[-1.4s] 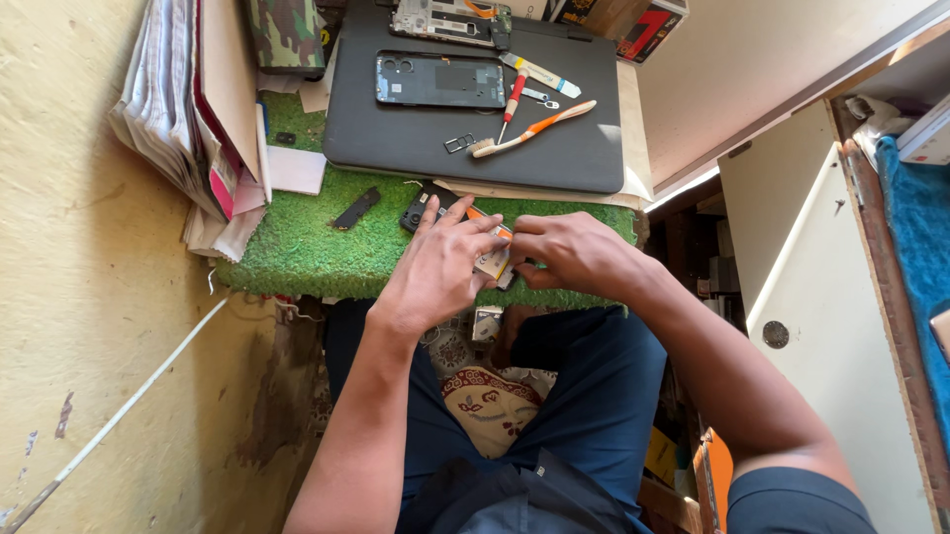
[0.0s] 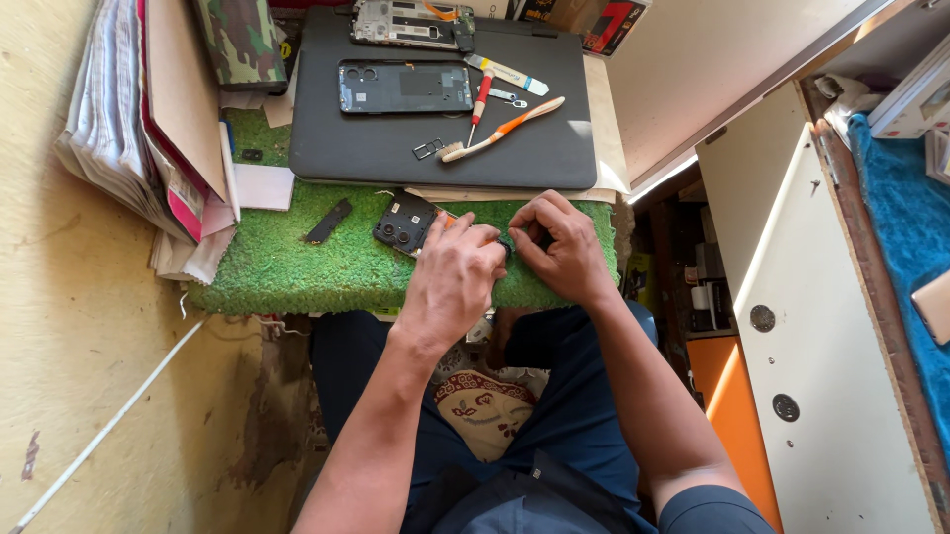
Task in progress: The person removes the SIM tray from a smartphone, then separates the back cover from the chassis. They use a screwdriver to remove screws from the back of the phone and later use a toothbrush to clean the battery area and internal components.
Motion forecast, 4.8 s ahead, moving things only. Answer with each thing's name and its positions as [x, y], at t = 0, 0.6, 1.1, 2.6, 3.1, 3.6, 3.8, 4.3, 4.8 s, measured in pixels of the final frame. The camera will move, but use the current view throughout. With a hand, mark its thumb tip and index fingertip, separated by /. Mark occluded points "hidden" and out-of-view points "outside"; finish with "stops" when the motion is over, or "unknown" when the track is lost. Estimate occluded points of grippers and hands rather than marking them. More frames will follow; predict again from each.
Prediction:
left hand: [498, 266]/[497, 260] [488, 269]/[489, 252] [492, 263]/[490, 246] [476, 246]/[469, 233] [478, 247]/[481, 236] [510, 276]/[489, 248] [506, 255]/[492, 247] [499, 255]/[492, 249] [497, 255]/[491, 246]
right hand: [514, 232]/[520, 226] [519, 230]/[519, 224] [517, 231]/[518, 224] [514, 258]/[495, 241] [497, 255]/[498, 240] [512, 251]/[510, 236] [513, 248]/[512, 236] [520, 79]/[529, 58] [519, 71]/[533, 56]

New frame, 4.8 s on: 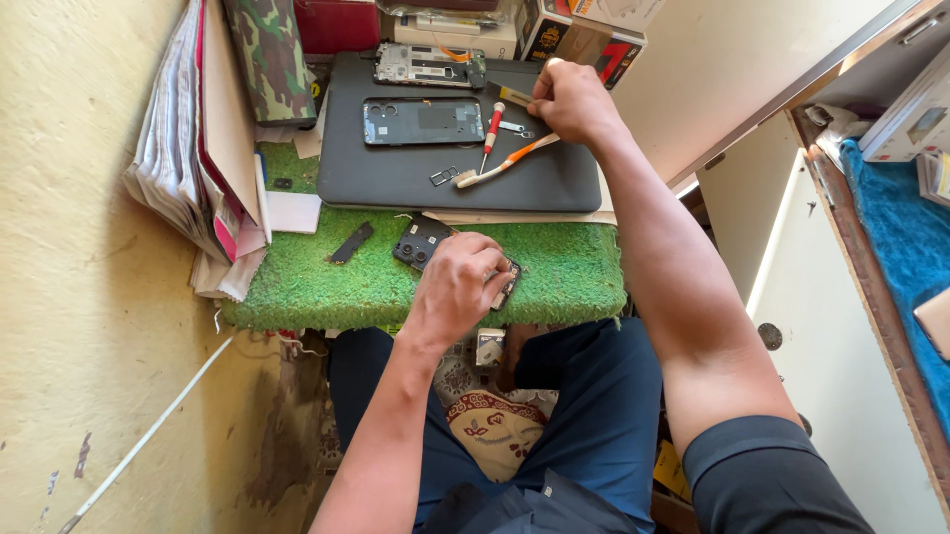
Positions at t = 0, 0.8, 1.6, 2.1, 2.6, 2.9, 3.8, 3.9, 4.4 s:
flat metal pry tool with yellow band: [522, 101] [551, 239] [525, 229] [514, 229] [571, 265] [554, 296] [575, 319] [564, 318] [520, 322]
left hand: [508, 275]/[502, 267] [489, 263]/[482, 255] [487, 264]/[481, 260] [489, 266]/[483, 259] [498, 311]/[504, 263] [521, 286]/[517, 253] [512, 266]/[506, 263] stops
right hand: [526, 106]/[538, 93] [561, 238]/[547, 239] [552, 227]/[521, 229] [535, 222]/[504, 228] [575, 269]/[577, 256] [559, 304]/[561, 291] [568, 321]/[575, 311] [558, 322]/[563, 311] [514, 336]/[508, 320]

